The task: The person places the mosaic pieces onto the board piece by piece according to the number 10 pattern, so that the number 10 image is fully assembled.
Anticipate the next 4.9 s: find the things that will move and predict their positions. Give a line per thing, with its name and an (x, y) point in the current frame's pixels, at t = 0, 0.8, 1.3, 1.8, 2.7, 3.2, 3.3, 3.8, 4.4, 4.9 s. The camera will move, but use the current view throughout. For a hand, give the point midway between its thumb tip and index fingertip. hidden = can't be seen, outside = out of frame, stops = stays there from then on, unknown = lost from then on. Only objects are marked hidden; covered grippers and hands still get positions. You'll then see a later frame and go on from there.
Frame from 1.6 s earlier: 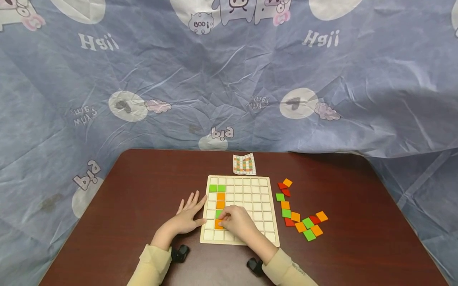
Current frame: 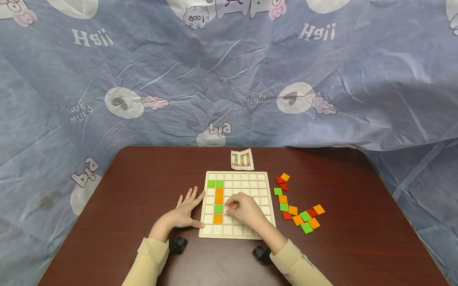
green square tile: (278, 191) (278, 191) (277, 191) (277, 189) (220, 202) (209, 211) (208, 214) (207, 219) stops
right hand: (233, 209) (281, 190) (280, 191) (280, 191) (226, 202) (215, 211) (213, 212) (212, 216) (224, 201) (269, 185)

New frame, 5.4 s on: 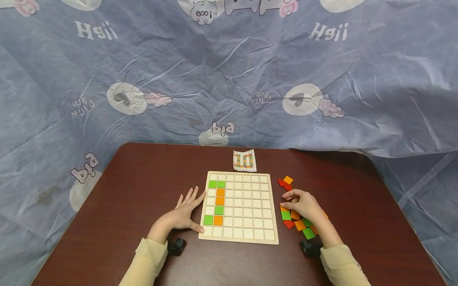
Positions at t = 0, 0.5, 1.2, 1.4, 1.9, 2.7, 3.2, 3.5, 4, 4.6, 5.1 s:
orange square tile: (284, 207) (284, 206) (283, 201) (274, 198) (241, 209) (229, 222) stops
right hand: (287, 202) (286, 208) (286, 203) (277, 200) (246, 209) (233, 222) (233, 223) (239, 213) (281, 182) (293, 189) (292, 193)

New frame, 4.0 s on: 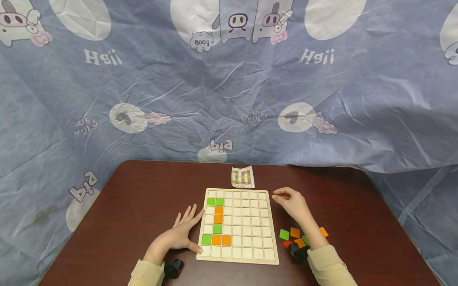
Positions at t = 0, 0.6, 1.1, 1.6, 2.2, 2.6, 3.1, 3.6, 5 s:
red quarter-circle tile: (287, 204) (287, 204) (286, 205) (282, 204) (261, 196) (245, 199) (239, 203) stops
right hand: (278, 196) (291, 203) (290, 207) (283, 206) (263, 198) (248, 198) (243, 201) (242, 202) (291, 193)

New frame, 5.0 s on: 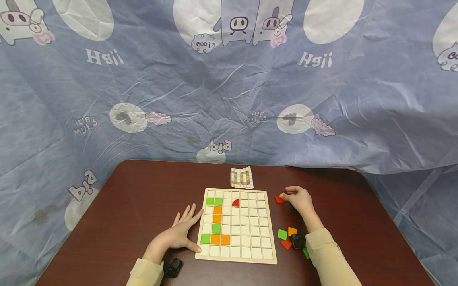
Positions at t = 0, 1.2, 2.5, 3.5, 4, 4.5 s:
orange square tile: (284, 195) (282, 194) (237, 210) stops
right hand: (289, 193) (286, 195) (241, 209) (246, 207) (276, 207) (293, 224)

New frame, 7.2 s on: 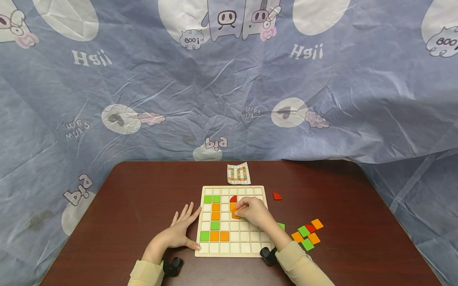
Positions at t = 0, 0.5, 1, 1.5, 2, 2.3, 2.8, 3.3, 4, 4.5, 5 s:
green square tile: (281, 226) (281, 226) (281, 226) (281, 226) (281, 226) (281, 226) (281, 227) (281, 228) (263, 217) (241, 217) (234, 223)
right hand: (240, 213) (239, 213) (239, 216) (241, 213) (269, 208) (281, 219) (283, 228) (283, 230) (267, 219) (247, 218) (239, 222)

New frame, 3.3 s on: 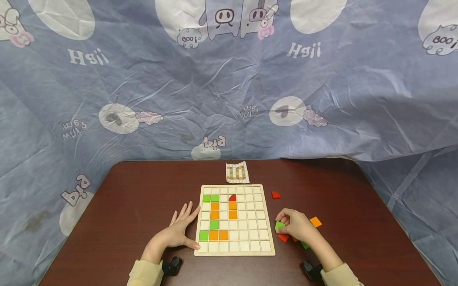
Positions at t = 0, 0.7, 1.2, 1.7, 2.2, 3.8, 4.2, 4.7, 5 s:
green square tile: (280, 226) (261, 215) (240, 216) (233, 222) stops
red quarter-circle tile: (283, 237) (283, 237) (283, 237) (283, 237) (283, 237) (283, 237) (283, 237) (282, 237) (276, 231)
right hand: (282, 228) (266, 217) (246, 217) (238, 221) (238, 223) (284, 226) (284, 237) (284, 240) (277, 234)

